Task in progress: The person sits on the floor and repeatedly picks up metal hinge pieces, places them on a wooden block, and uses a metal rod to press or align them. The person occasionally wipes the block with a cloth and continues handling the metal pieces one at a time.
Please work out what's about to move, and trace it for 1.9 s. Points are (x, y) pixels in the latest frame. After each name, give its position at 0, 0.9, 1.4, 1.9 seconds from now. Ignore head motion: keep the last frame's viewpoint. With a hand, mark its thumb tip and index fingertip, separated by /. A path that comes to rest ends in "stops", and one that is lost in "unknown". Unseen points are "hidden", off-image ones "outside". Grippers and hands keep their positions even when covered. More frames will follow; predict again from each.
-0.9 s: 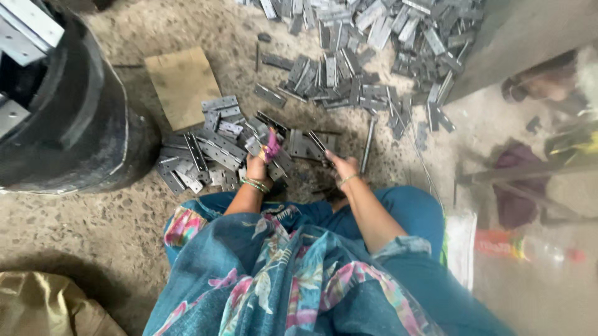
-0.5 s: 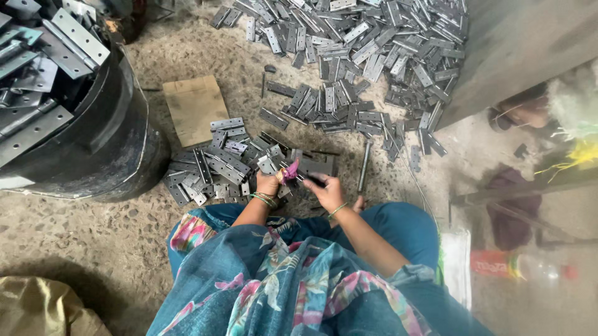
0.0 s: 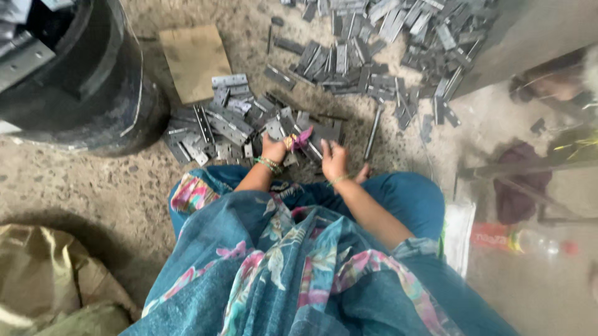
stack of metal hinges: (288, 133) (294, 136) (298, 142) (307, 125)
left hand: (299, 129)/(281, 115) (277, 126)/(302, 127) (299, 136)/(301, 131) (318, 129)/(308, 110)
right hand: (319, 137)/(321, 142) (305, 163)/(313, 145) (364, 143)/(377, 140) (371, 133)/(381, 133)

